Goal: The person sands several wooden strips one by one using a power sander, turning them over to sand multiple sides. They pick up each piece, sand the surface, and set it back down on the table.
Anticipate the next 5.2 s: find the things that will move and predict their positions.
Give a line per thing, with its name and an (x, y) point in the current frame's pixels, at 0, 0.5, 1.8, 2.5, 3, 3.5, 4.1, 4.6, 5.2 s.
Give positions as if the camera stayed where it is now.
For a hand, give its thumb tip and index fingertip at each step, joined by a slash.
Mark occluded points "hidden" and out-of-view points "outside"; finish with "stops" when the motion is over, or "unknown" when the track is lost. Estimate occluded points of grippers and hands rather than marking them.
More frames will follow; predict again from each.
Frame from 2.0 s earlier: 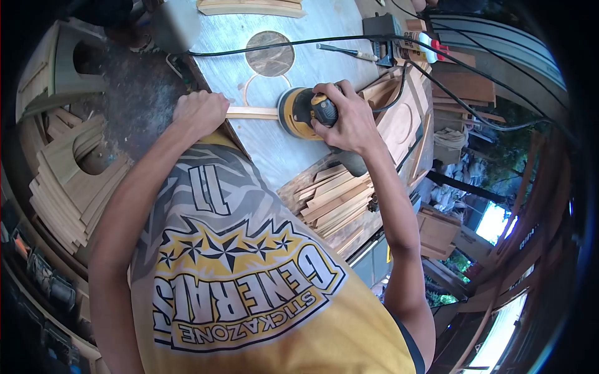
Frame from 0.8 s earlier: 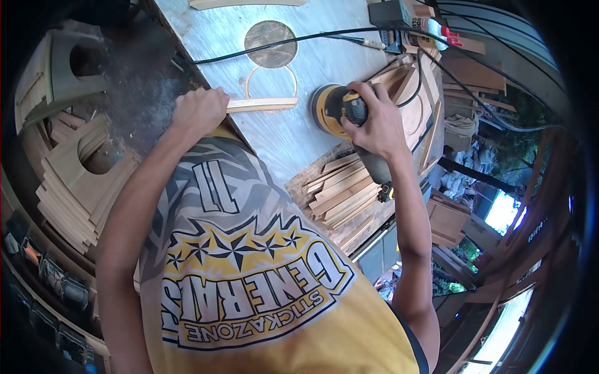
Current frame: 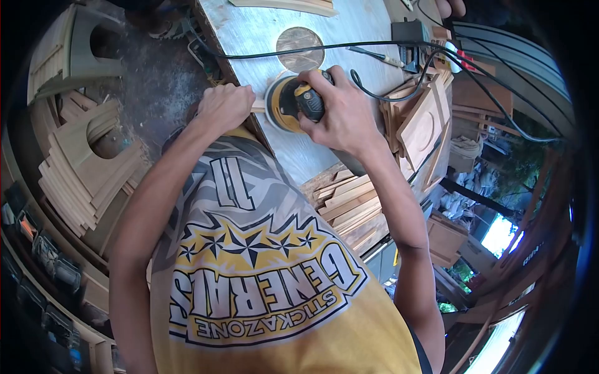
yellow and black orbital sander: (298, 103) (301, 106) (343, 103) (330, 99) (359, 108) (344, 103) (348, 103) (341, 96) (333, 112)
curved light wooden strip: (259, 107) (262, 105) (272, 97) (268, 96) (232, 72) (67, 191) (187, 201) (204, 61) (264, 94)
left hand: (253, 86)/(236, 101) (252, 87)/(238, 102) (247, 78)/(229, 93) (246, 78)/(231, 94) (208, 69)/(196, 76) (26, 206)/(33, 169) (179, 198)/(201, 165) (192, 102)/(196, 76) (244, 95)/(232, 109)
right hand: (306, 114)/(304, 77) (309, 117)/(304, 80) (349, 111)/(352, 80) (339, 108)/(339, 76) (362, 116)/(373, 87) (337, 102)/(358, 76) (342, 100)/(367, 80) (338, 95)/(366, 75) (335, 110)/(357, 88)

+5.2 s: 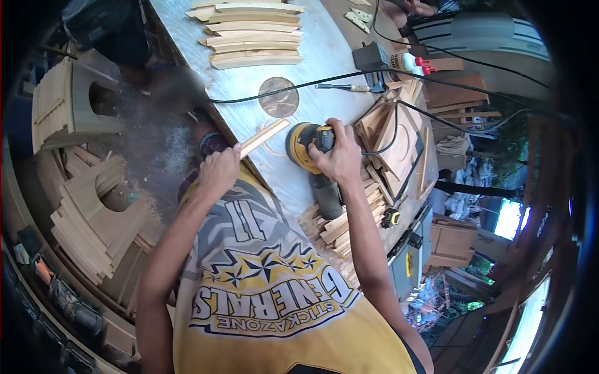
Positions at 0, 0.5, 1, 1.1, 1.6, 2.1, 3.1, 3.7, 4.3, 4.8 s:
yellow and black orbital sander: (313, 146) (279, 154) (291, 150) (285, 145) (283, 139) (293, 127) (305, 123) (301, 126) (300, 120) (285, 116)
left hand: (238, 144)/(230, 157) (239, 143)/(230, 156) (235, 141)/(226, 155) (237, 141)/(228, 154) (237, 139)/(227, 154) (238, 139)/(227, 154) (235, 138)/(225, 152) (236, 136)/(226, 151) (231, 138)/(221, 154) (229, 136)/(221, 153)
right hand: (314, 144)/(329, 121) (284, 163)/(287, 133) (294, 159)/(299, 129) (289, 155)/(294, 126) (286, 150)/(288, 121) (296, 133)/(300, 106) (308, 125)/(317, 99) (304, 129)/(311, 103) (303, 123)/(313, 94) (286, 118)/(290, 91)

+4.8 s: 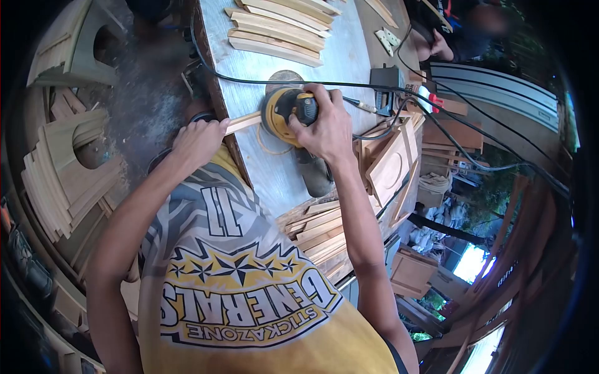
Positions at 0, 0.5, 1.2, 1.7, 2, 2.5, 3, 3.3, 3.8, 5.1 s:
yellow and black orbital sander: (293, 114) (267, 117) (294, 108) (278, 118) (264, 132) (288, 133) (321, 143) (327, 154) (323, 136) (326, 128)
curved light wooden strip: (242, 122) (232, 127) (236, 121) (241, 138) (236, 148) (234, 141) (249, 133) (288, 144) (356, 216) hidden
left hand: (226, 118)/(211, 134) (224, 118)/(211, 137) (217, 113)/(204, 131) (227, 129)/(217, 138) (231, 128)/(220, 141) (215, 128)/(203, 143) (181, 133)/(166, 154) (236, 164)/(208, 160) (346, 217)/(342, 208) (502, 115)/(472, 90)
right hand: (294, 116)/(306, 89) (274, 119)/(281, 88) (299, 112)/(310, 79) (283, 123)/(291, 91) (270, 139)/(274, 104) (294, 139)/(304, 110) (322, 139)/(343, 119) (312, 134)/(337, 114) (322, 112)/(345, 101) (321, 122)/(347, 106)

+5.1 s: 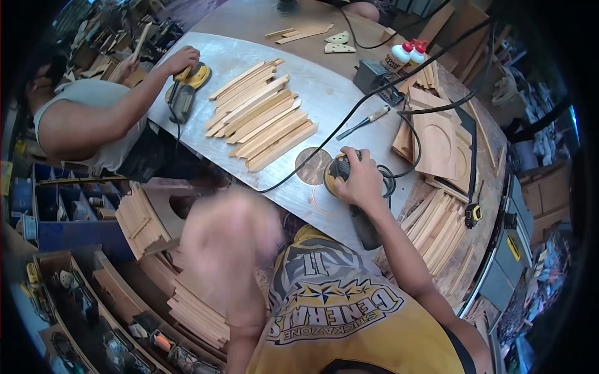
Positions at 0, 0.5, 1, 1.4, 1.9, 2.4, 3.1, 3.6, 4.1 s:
yellow and black orbital sander: (344, 176) (340, 173) (336, 177) (355, 198) (328, 200) (319, 204) (316, 209) (355, 183) (321, 204)
curved light wooden strip: (284, 148) (285, 143) (263, 133) (298, 218) (319, 217) (317, 216) (316, 218) (315, 218) (313, 223)
left hand: (239, 217)/(247, 199) (278, 154)/(274, 148) (256, 167)/(254, 159) (281, 229)/(282, 230) (301, 219)/(297, 230) (303, 215)/(299, 228) (302, 215)/(298, 228) (295, 219)/(291, 232) (295, 223)/(291, 237)
right hand: (338, 175)/(343, 148) (331, 180)/(340, 147) (333, 181)/(337, 149) (356, 198)/(357, 167) (338, 202)/(321, 175) (321, 204)/(312, 182) (317, 206)/(307, 186) (354, 180)/(348, 156) (324, 203)/(310, 182)

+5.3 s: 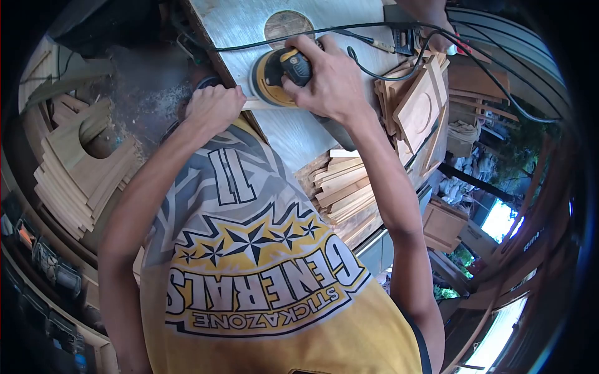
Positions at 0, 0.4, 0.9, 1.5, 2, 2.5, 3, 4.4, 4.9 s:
yellow and black orbital sander: (285, 76) (279, 85) (341, 82) (288, 95) (284, 97) (294, 109) (294, 105) (341, 97) (344, 95)
curved light wooden strip: (253, 104) (251, 108) (250, 105) (248, 114) (248, 116) (251, 110) (253, 104) (279, 86) (335, 35)
left hand: (241, 90)/(226, 101) (244, 95)/(231, 104) (224, 93)/(208, 108) (240, 98)/(222, 112) (241, 100)/(228, 102) (237, 93)/(226, 89) (233, 89)/(224, 86) (248, 137)/(230, 111) (307, 107)/(292, 69)
right hand: (290, 79)/(290, 43) (283, 90)/(286, 54) (349, 82)/(358, 50) (295, 102)/(295, 67) (287, 106)/(285, 70) (299, 122)/(295, 88) (300, 119)/(295, 85) (336, 101)/(353, 75) (330, 95)/(357, 74)

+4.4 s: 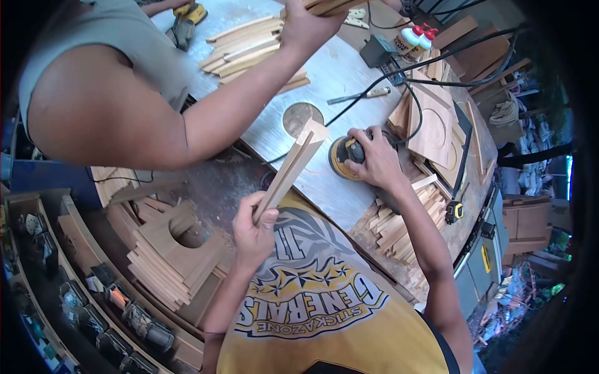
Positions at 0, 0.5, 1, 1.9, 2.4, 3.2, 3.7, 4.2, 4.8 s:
yellow and black orbital sander: (352, 156) (352, 153) (356, 151) (386, 134) (368, 128) (343, 140) (329, 166) (316, 166) (353, 135)
curved light wooden strip: (288, 173) (288, 136) (333, 164) (304, 190) (314, 221) (293, 195) (299, 186) (299, 186) (301, 200)
left hand: (277, 209)/(267, 196) (287, 183)/(278, 165) (344, 169)/(344, 147) (296, 193)/(285, 181) (326, 231)/(313, 210) (278, 199)/(274, 197) (285, 187)/(285, 183) (288, 185)/(286, 182) (281, 210)/(273, 208)
right hand: (350, 161)/(352, 134) (342, 159)/(355, 133) (344, 154)/(355, 129) (362, 140)/(373, 123) (348, 136)/(359, 113) (343, 134)/(351, 107) (335, 167)/(329, 137) (321, 169)/(313, 141) (350, 130)/(356, 104)

